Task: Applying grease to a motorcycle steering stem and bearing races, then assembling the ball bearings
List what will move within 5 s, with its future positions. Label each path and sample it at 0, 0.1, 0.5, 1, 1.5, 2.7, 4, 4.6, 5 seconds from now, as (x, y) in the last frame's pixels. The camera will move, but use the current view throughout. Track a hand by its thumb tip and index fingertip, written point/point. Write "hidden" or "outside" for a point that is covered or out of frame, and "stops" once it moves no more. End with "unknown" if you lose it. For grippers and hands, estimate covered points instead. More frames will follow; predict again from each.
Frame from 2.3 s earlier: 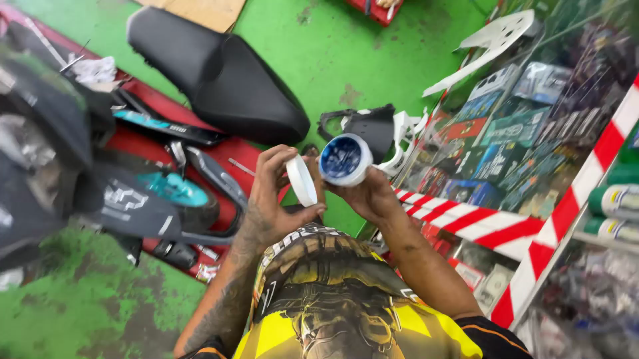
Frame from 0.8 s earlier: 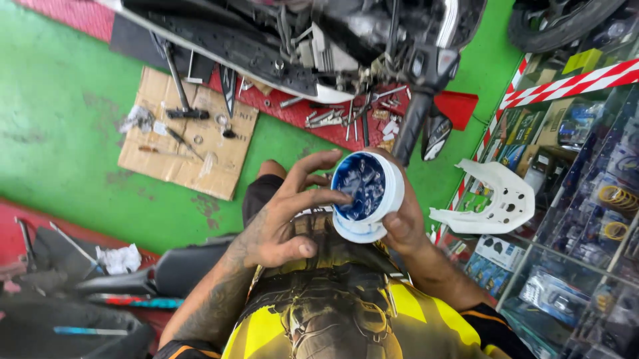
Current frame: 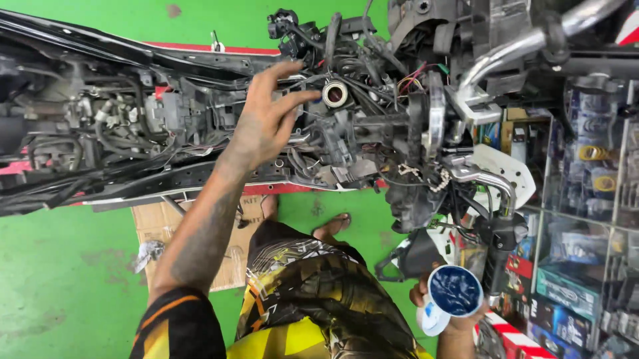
white tub of blue grease: (455, 291) (440, 287) (407, 291) (407, 267) (401, 277) (395, 281) (391, 277) stops
white round tub lid: (432, 318) (423, 314) (399, 316) (399, 294) (392, 302) stops
left hand: (292, 107)/(316, 93) (298, 97)/(329, 84) (283, 99)/(326, 86) (295, 107)/(333, 80) (295, 118)/(328, 94) (301, 106)/(342, 96) (295, 107)/(339, 95) (311, 114)/(344, 100) (313, 103)/(342, 110)
right hand: (465, 291)/(438, 264) (453, 294)/(427, 270) (424, 294)/(395, 286) (425, 272)/(400, 261) (418, 280)/(398, 269) (409, 283)/(385, 277) (404, 279)/(380, 274) stops

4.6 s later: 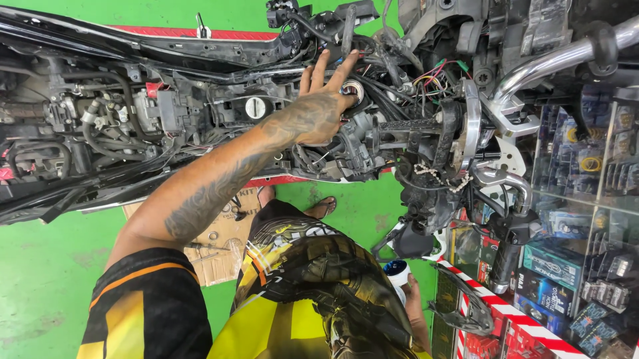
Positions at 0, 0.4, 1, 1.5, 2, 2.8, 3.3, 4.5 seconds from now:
white tub of blue grease: (395, 272) (395, 268) (398, 274) (395, 274) (400, 270) (432, 250) (410, 230) (412, 231)
white round tub lid: (398, 293) (398, 289) (400, 295) (399, 296) (399, 295) (407, 285) (396, 265) (399, 267)
left hand: (325, 119)/(358, 103) (327, 108)/(356, 113) (321, 138)/(355, 104) (329, 141)/(362, 94) (328, 141)/(359, 85) (320, 127)/(341, 80) (365, 261)/(403, 242) (380, 283)/(399, 260)
right hand: (409, 274)/(389, 268) (408, 270)/(389, 265) (411, 274)/(391, 269) (409, 276)/(390, 271) (415, 272)/(393, 264) (467, 277)/(413, 230) (433, 261)/(413, 199) (428, 264)/(416, 202)

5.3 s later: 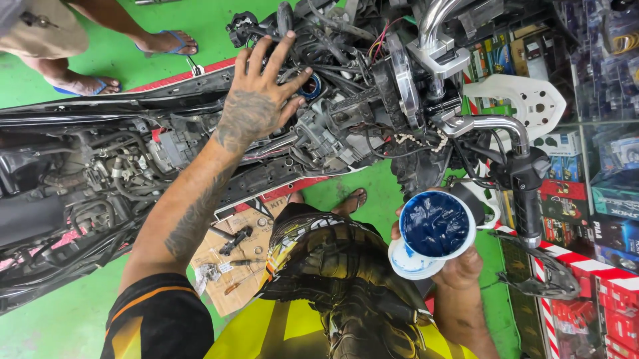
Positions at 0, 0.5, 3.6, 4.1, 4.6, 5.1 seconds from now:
white tub of blue grease: (436, 225) (441, 222) hidden (485, 213) (495, 223) (498, 229)
white round tub lid: (414, 259) (417, 257) hidden (442, 247) (452, 256) (455, 261)
left hand: (302, 102)/(310, 70) (308, 103)/(302, 65) (296, 122)/(297, 92) (303, 115)/(302, 81) (301, 114)/(304, 81) (306, 124)/(315, 80)

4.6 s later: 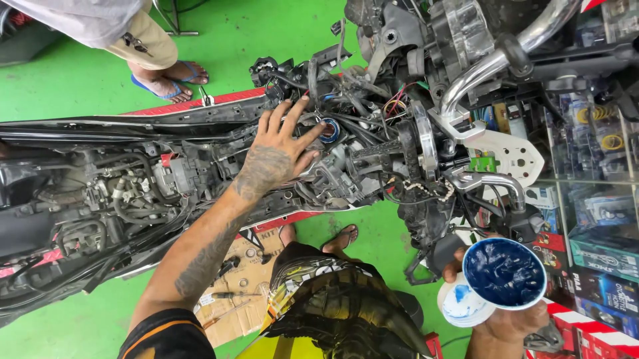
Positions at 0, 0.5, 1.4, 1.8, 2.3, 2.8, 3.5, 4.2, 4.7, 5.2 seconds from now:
white tub of blue grease: (503, 273) (503, 278) (505, 282) (505, 283) (503, 281) (506, 282) (507, 287) (505, 290) (508, 290) (514, 292)
white round tub lid: (463, 302) (464, 307) (466, 310) (467, 311) (466, 309) (467, 310) (465, 314) (463, 317) (465, 318) (469, 320)
left hand: (317, 154)/(324, 125) (320, 163)/(333, 125) (319, 161)/(330, 126) (317, 161)/(327, 125) (309, 170)/(318, 135) (309, 169)/(315, 136) (304, 157)/(321, 129) (303, 160)/(323, 130) (311, 152)/(334, 132) (313, 149)/(333, 131)
right hand: (542, 305)/(492, 241) (540, 309)/(495, 251) (540, 313)/(497, 247) (548, 324)/(501, 256) (544, 318)/(500, 255) (546, 319)/(502, 256) (542, 320)/(505, 261) (540, 324)/(505, 265) (544, 322)/(506, 263) (548, 326)/(512, 257)

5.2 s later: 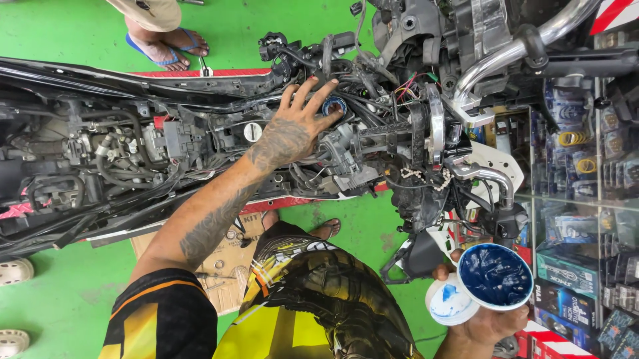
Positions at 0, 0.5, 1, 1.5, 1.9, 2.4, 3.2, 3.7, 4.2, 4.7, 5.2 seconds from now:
white tub of blue grease: (494, 277) (490, 279) (470, 275) (445, 284) (405, 268) (374, 300) (478, 260) (448, 272) (343, 302) (288, 261) (264, 219)
white round tub lid: (449, 301) (448, 304) (440, 303) (441, 311) (408, 295) (382, 327) (476, 282) (452, 274) hidden hidden hidden
left hand: (315, 128)/(338, 112) (315, 119)/(338, 109) (263, 146)/(262, 111) (279, 282)/(261, 271) (350, 326)/(335, 309) (380, 357)/(360, 338) (486, 295)/(486, 272) (474, 290)/(454, 264) (359, 316)/(329, 289) (303, 269)/(275, 246) unknown
right hand: (523, 308)/(495, 247) (520, 311)/(487, 246) (497, 301)/(465, 252) (470, 285)/(435, 258) (426, 265)/(400, 265) (392, 286)/(365, 306) (493, 269)/(467, 254) (446, 258)/(422, 253) (338, 267)/(324, 274) (327, 238)/(314, 243) (354, 252)/(352, 251)

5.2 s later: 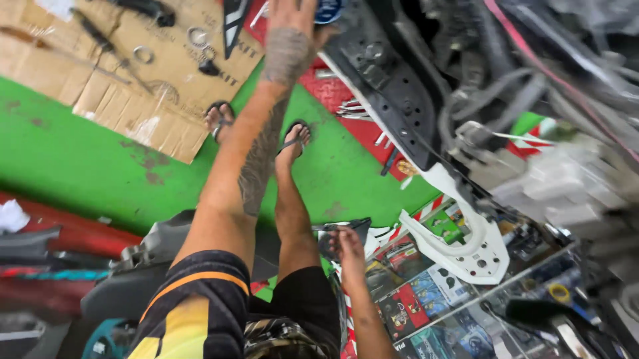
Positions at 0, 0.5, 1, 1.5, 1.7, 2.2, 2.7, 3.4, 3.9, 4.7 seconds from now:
white tub of blue grease: (320, 98) (332, 4) stops
caged ball bearing ring: (205, 53) (205, 53) (205, 53) (212, 58) (215, 77) (246, 112) (325, 168) (371, 218) (454, 240) outside
right hand: (341, 233)/(338, 228) (247, 124)/(248, 121) (219, 58)/(221, 53) (222, 62)/(228, 53) (226, 80)/(231, 71) (271, 121)/(270, 109) (329, 164)/(325, 160) (369, 229)/(368, 225) (425, 247)/(430, 242) outside

